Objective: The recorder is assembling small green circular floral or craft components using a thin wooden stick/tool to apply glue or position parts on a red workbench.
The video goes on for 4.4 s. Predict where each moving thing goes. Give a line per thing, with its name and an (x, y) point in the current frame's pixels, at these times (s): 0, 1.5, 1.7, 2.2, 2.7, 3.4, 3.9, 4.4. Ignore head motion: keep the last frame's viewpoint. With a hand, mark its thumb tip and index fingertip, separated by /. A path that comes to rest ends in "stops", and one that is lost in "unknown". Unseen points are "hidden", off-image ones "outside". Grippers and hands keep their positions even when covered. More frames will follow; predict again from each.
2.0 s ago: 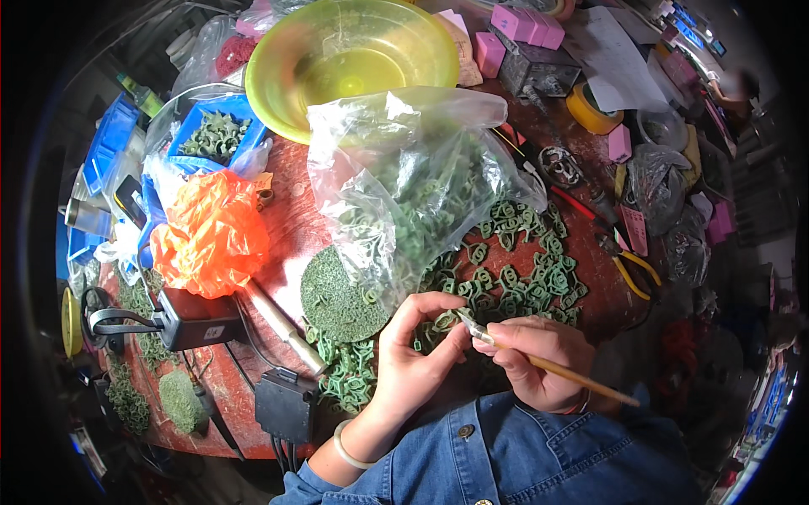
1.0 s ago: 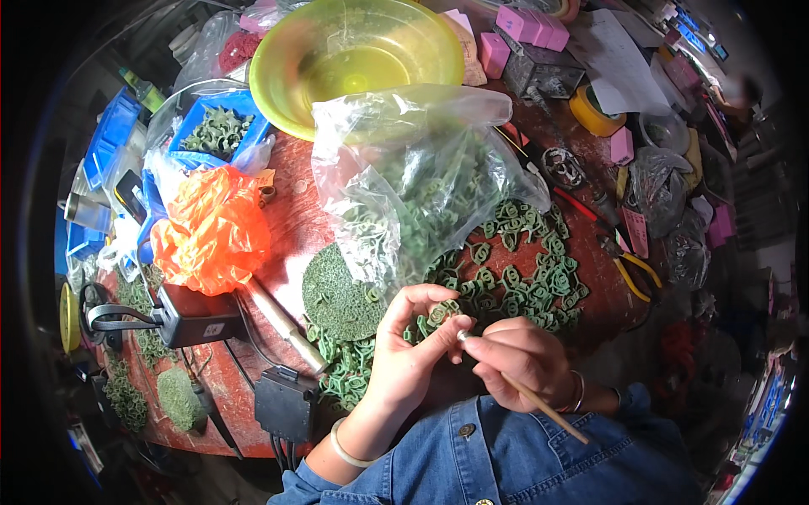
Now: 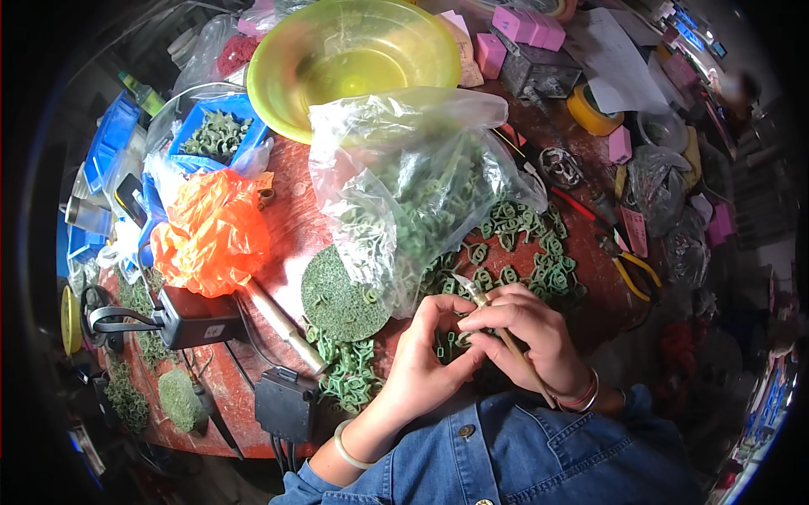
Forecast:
wooden-handled craft knife: (508, 341) (552, 355) (539, 368) (494, 277) (511, 304) (569, 304) (561, 313) (589, 291)
bunch of small green ring pieces: (455, 338) (467, 319) (466, 321) (423, 325) (423, 322) (426, 329) (426, 325) (433, 321)
small green ring piece: hidden hidden hidden hidden (470, 297) (466, 312) (459, 308) (452, 314)
left hand: (483, 343)/(469, 306) (469, 336)/(465, 305) (464, 333)/(461, 304) (450, 315)/(440, 326) (450, 311)/(441, 312) (465, 333)/(459, 297) (458, 327)/(462, 290) (461, 326)/(461, 299)
right hand: (482, 332)/(477, 312) (500, 350)/(500, 322) (489, 348)/(485, 326) (501, 270)/(487, 255) (493, 305)/(490, 285) (553, 298)/(521, 276) (523, 312)/(508, 307) (540, 281)/(526, 274)

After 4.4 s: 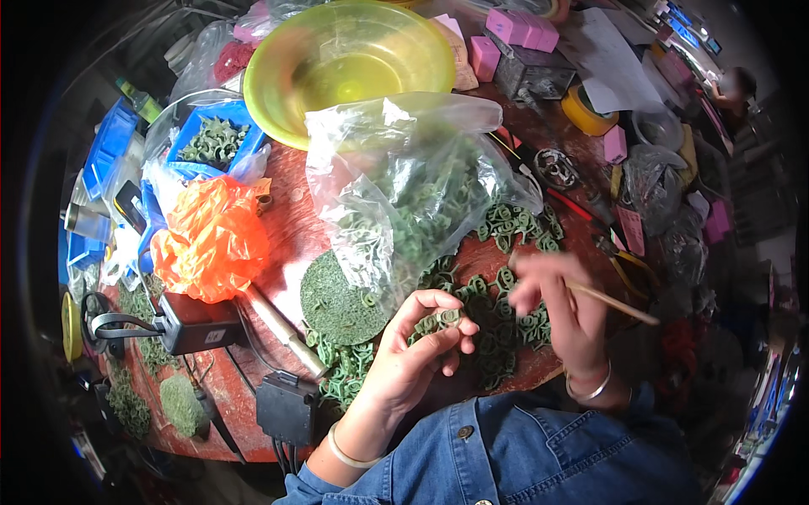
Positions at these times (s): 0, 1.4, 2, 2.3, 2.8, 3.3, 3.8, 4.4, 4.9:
wooden-handled craft knife: (584, 290) (522, 314) (578, 317) (569, 340) (568, 342) (571, 343) (568, 337) (561, 318) (562, 320)
bunch of small green ring pieces: (430, 324) (432, 335) (430, 342) (430, 343) (430, 341) (425, 338) stops
left hand: (458, 328)/(457, 301) (469, 338)/(455, 319) (473, 340)/(471, 306) (474, 342)/(472, 311) (475, 340)/(469, 309) (470, 338)/(468, 304) (467, 336)/(466, 303) (458, 332)/(460, 297) (459, 331)/(458, 298)
right hand: (535, 282)/(520, 275) (482, 315)/(485, 304) (525, 326)/(517, 315) (508, 332)/(509, 316) (514, 335)/(510, 323) (508, 344)/(506, 327) (511, 352)/(504, 336) (514, 327)/(501, 315) (512, 326)/(500, 314)

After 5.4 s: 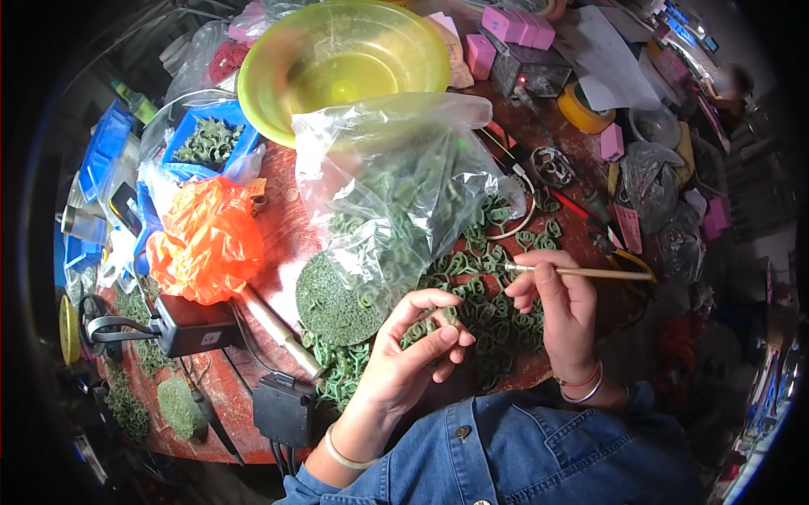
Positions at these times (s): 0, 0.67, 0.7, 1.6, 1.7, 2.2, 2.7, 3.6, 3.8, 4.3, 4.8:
wooden-handled craft knife: (574, 271) (495, 337) (495, 337) (563, 346) (582, 325) (556, 347) (560, 291) (530, 325) (555, 340) (572, 323) (558, 314)
small green ring piece: hidden hidden hidden hidden hidden hidden hidden (452, 317) (441, 312) (431, 311) (437, 319)
left hand: (455, 331)/(455, 301) (461, 331)/(454, 326) (464, 334)/(456, 327) (455, 331)/(437, 316) (455, 331)/(436, 312) (458, 338)/(450, 295) (363, 372)/(359, 355) (457, 326)/(457, 304) (438, 321)/(452, 312) (418, 306)/(436, 336) (423, 314)/(438, 347)
right hand: (535, 271)/(521, 264) (498, 328)/(490, 323) (496, 331)/(486, 328) (542, 346)/(505, 339) (559, 315)/(526, 317) (512, 346)/(494, 342) (526, 273)/(531, 261) (484, 332)/(492, 313) (568, 329)/(507, 312) (512, 330)/(506, 317) (496, 339)/(486, 326)

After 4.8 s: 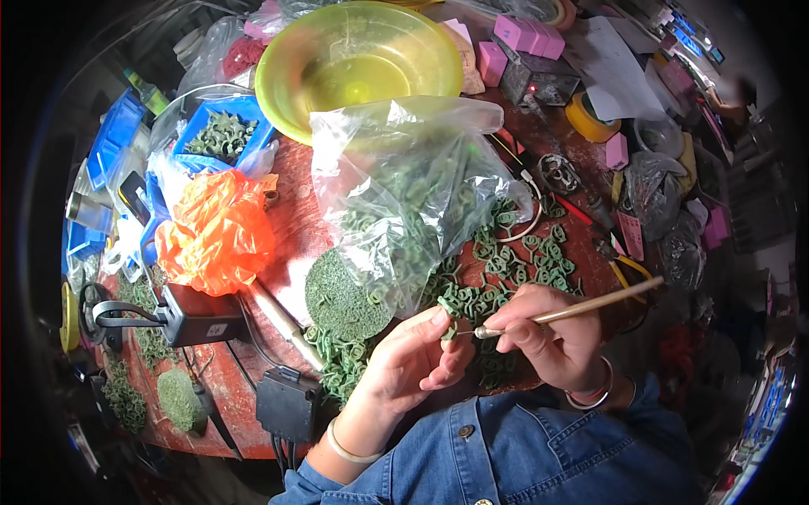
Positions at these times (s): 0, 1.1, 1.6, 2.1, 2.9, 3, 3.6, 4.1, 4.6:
wooden-handled craft knife: (565, 312) (588, 289) (531, 319) (532, 327) (579, 335) (568, 344) (558, 317) (569, 334) (573, 300)
small green ring piece: (447, 316) (478, 327) (463, 328) (458, 331) hidden hidden hidden hidden hidden
small green ring piece: hidden hidden (498, 315) (493, 325) (466, 326) (465, 322) (462, 319) (468, 326) (464, 332)
left hand: (434, 310)/(447, 343) (478, 337)/(474, 328) (480, 336)/(472, 318) (485, 339)/(475, 326) (470, 328)/(482, 311) (476, 332)/(484, 311) (468, 326)/(473, 314) (470, 332)/(477, 317) (481, 341)/(482, 336)
right hand: (506, 335)/(496, 322) (561, 285)/(535, 288) (498, 322)/(495, 300) (492, 334)/(491, 311) (542, 331)/(530, 329) (521, 337)/(518, 327) (525, 316)/(518, 301) (536, 332)/(524, 324) (558, 300)/(535, 307)

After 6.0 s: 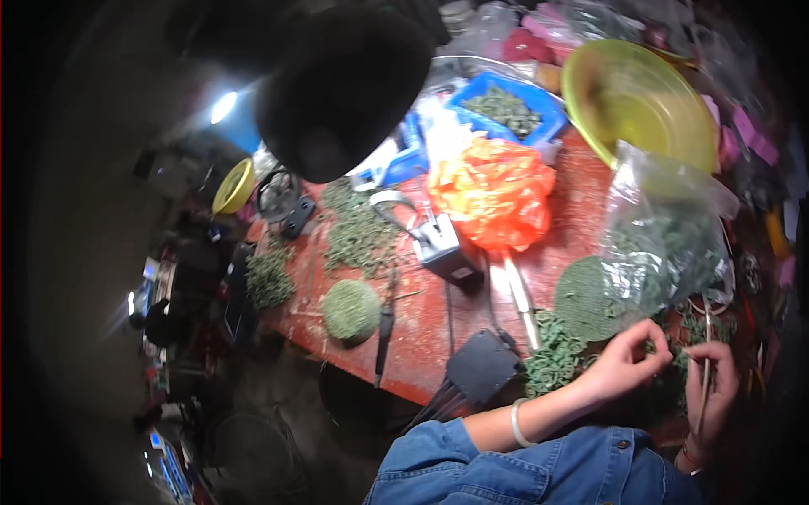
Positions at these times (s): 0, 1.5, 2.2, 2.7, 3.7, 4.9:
wooden-handled craft knife: (705, 372) (722, 383) (689, 365) (676, 368) (673, 377) (718, 382)
left hand: (665, 357)/(661, 351) (654, 369)/(662, 340) (650, 356)/(658, 328) (651, 354)/(658, 332) (654, 378)/(653, 363) (651, 369)/(662, 333)
right hand: (692, 363)/(696, 353) (703, 370)/(702, 359) (673, 365)/(695, 331) (672, 361)/(682, 340) (671, 374)/(674, 351) (698, 376)/(696, 361)

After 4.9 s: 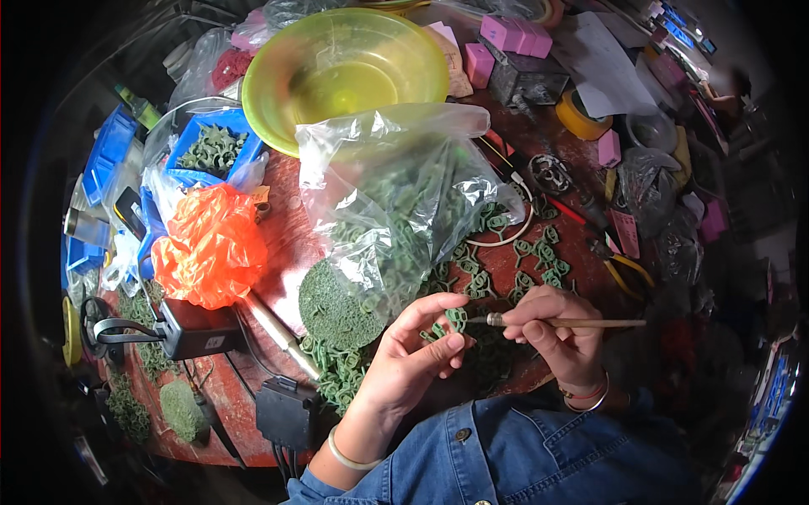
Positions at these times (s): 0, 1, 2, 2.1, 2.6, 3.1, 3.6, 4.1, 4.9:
wooden-handled craft knife: (559, 322) (530, 378) (515, 396) (526, 384) (518, 289) (513, 312) (482, 305) (509, 314) (560, 333)
bunch of small green ring pieces: (447, 324) (439, 320) (441, 320) (440, 320) (434, 319) (430, 338) (423, 335) stops
small green ring piece: hidden hidden hidden hidden hidden (471, 314) (458, 315) (449, 314) (449, 318)
left hand: (460, 342)/(456, 297) (454, 327)/(442, 303) (455, 325)/(444, 304) (455, 326)/(445, 305) (445, 331)/(443, 303) (464, 335)/(455, 325) (463, 335)/(442, 314) (454, 328)/(450, 300) (454, 328)/(451, 307)
right hand: (523, 329)/(510, 314) (483, 369)/(478, 346) (475, 382)/(465, 360) (485, 370)/(473, 351) (499, 286)/(504, 264) (474, 326)/(481, 297) (465, 307)/(466, 276) (497, 331)/(491, 295) (511, 333)/(504, 321)

